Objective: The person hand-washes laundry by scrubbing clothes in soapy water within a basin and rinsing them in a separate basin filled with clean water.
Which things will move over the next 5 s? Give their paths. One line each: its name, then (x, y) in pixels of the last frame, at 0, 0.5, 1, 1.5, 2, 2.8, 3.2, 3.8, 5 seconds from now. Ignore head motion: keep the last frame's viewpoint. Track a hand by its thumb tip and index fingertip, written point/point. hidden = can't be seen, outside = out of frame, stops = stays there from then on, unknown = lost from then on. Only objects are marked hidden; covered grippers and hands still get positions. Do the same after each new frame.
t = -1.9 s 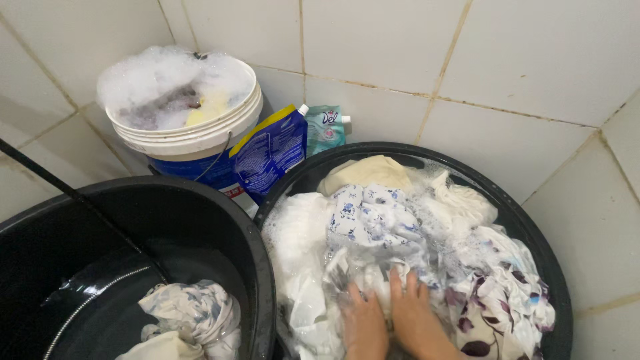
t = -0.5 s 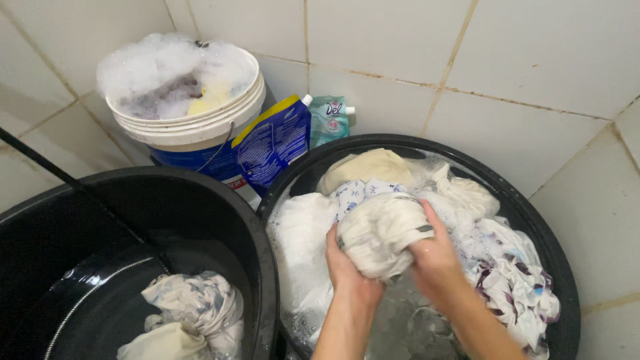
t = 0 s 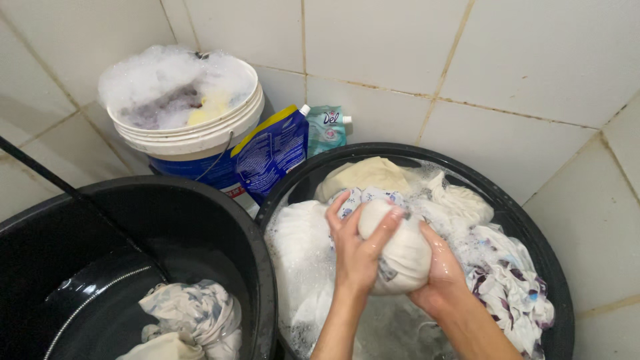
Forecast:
white garment with grey print: (398, 250) (384, 276) (392, 299) (398, 260) (323, 228) (184, 275) (177, 308) (194, 302) (194, 302)
left hand: (393, 213)/(374, 195) (380, 244)/(403, 246) (398, 257)/(424, 268) (380, 238)/(407, 235) (277, 201)/(316, 206) (137, 260)/(167, 254) (129, 298)/(148, 295) (155, 281)/(104, 281) (383, 341)/(340, 290)
right hand: (420, 219)/(392, 219) (374, 257)/(381, 256) (366, 283)/(379, 274) (386, 220)/(384, 231) (355, 206)/(350, 193) (190, 274)/(199, 241) (181, 303)/(200, 265) (225, 269)/(222, 251) (396, 297)/(390, 280)

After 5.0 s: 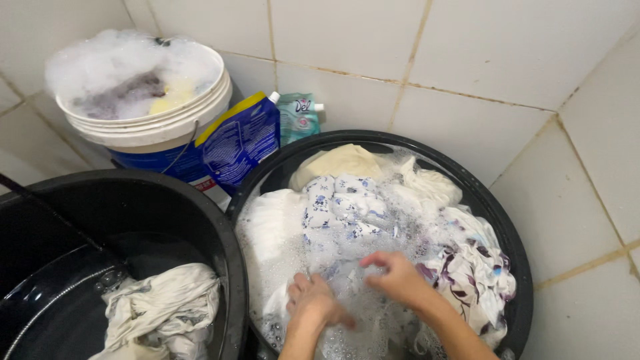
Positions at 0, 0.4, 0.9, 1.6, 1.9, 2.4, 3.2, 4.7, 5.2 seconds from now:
plain white garment: (274, 245) (274, 245) (314, 274) (361, 225) (348, 276) (339, 286) (367, 219) (364, 269) (415, 221)
left hand: (356, 326)/(316, 280) (346, 354)/(325, 323) (343, 285)/(344, 283) (323, 191)/(356, 169) (322, 229)/(301, 223) (333, 315)/(305, 282) (321, 224)/(320, 227) (365, 281)/(350, 267) (400, 166)/(411, 182)
right hand: (369, 283)/(364, 267) (369, 328)/(359, 284) (372, 304)/(367, 274) (369, 268)/(360, 262) (385, 248)/(379, 245) (353, 299)/(356, 283) (421, 128)/(406, 137) (371, 304)/(375, 293) (392, 254)/(385, 252)

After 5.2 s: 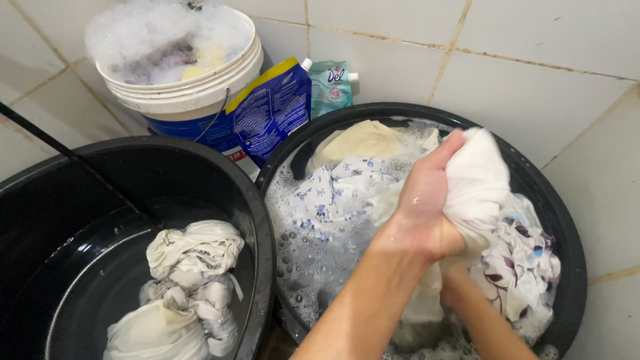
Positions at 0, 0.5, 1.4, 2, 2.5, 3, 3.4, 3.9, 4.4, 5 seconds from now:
plain white garment: (465, 200) (435, 153) (366, 204) (397, 235) (396, 249) (394, 233) (392, 235) (385, 258) (417, 208) (403, 225)
left hand: (454, 135)/(467, 154) (392, 153)/(399, 150) (375, 178)/(387, 176) (378, 258)/(377, 257) (362, 252)/(366, 253) (385, 209)/(366, 216) (370, 240)/(370, 215) (371, 247)/(370, 237) (382, 162)/(361, 159) (367, 183)/(382, 167)
right hand: (426, 235)/(419, 233) (492, 98)/(454, 86) (392, 242)/(387, 230) (427, 261)/(429, 258) (445, 263)/(428, 257) (432, 215)/(436, 220) (388, 266)/(388, 237) (404, 282)/(404, 278) (467, 100)/(442, 93) (477, 193)/(469, 186)

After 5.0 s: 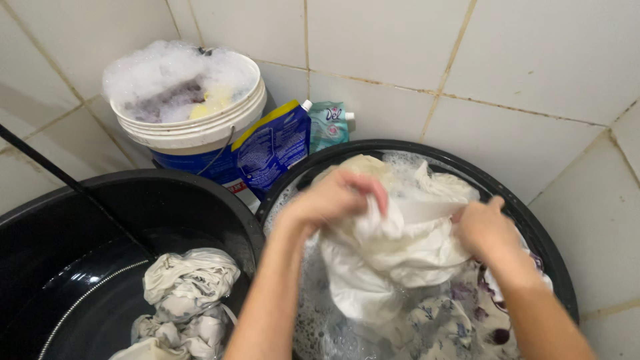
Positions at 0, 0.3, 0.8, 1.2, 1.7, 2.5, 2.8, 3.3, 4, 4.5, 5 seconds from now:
plain white garment: (395, 250) (404, 254) (385, 273) (395, 242) (384, 259) (374, 282) (401, 254) (534, 158) (378, 251) (379, 271) (396, 283)
left hand: (362, 212)/(375, 198) (368, 247)/(382, 207) (366, 231)/(365, 222) (408, 283)/(394, 258) (363, 306)/(367, 276) (345, 296)/(348, 282) (343, 227)/(353, 196) (485, 90)/(496, 7) (378, 293)/(391, 262) (362, 314)/(369, 299) (366, 256)/(363, 251)
right hand: (460, 221)/(453, 215) (463, 229)/(460, 226) (417, 244)/(400, 215) (447, 214)/(439, 187) (424, 284)/(410, 246) (423, 312)/(416, 307) (478, 230)/(441, 205) (565, 38)/outside (397, 293)/(400, 255) (417, 323)/(409, 304) (435, 276)/(415, 271)

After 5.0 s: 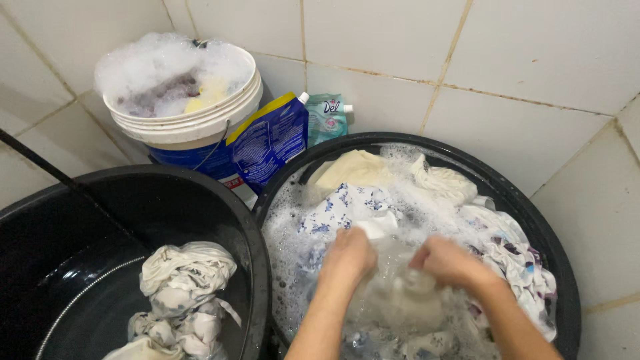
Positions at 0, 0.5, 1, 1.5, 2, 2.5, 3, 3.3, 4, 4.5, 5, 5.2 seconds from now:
plain white garment: (395, 280) (405, 249) (379, 262) (389, 276) (488, 187) (471, 250) (397, 228) (385, 258) (387, 253) (326, 228) (224, 236) (191, 250)
left hand: (364, 253)/(361, 248) (390, 213)/(386, 163) (391, 316)/(386, 264) (413, 326)/(392, 280) (415, 227)/(387, 185) (472, 255)/(496, 229) (358, 215)/(388, 205) (377, 227)/(410, 236) (370, 223)/(400, 231) (292, 209)/(325, 200) (163, 243)/(196, 218) (127, 272)/(148, 242)
right hand: (434, 274)/(414, 268) (406, 205)/(421, 190) (388, 292)/(393, 262) (382, 277)/(382, 273) (569, 165)/(544, 151) (452, 217)/(421, 203) (420, 207)/(409, 203) (385, 240)/(383, 243) (390, 229)/(384, 237) (327, 198)/(322, 206) (215, 196)/(206, 203) (173, 215)/(169, 219)

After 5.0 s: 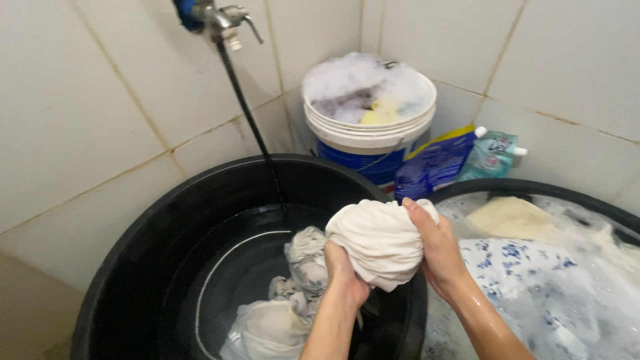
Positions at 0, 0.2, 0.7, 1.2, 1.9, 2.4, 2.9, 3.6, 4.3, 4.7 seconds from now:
plain white garment: (376, 242) (343, 243) (311, 271) (306, 267) (300, 278) stops
left hand: (342, 232)/(368, 219) (305, 245)/(321, 226) (271, 278)/(277, 272) (276, 280)/(245, 282) (342, 218)/(306, 208) (510, 288)/(490, 245) outside/(584, 358) outside outside/(512, 331) outside/(535, 352)
right hand: (412, 208)/(396, 211) (371, 213)/(357, 214) (327, 253)/(345, 248) (319, 276)/(338, 241) (364, 241)/(376, 208) (523, 277)/(544, 250) outside outside outside/(634, 338) outside

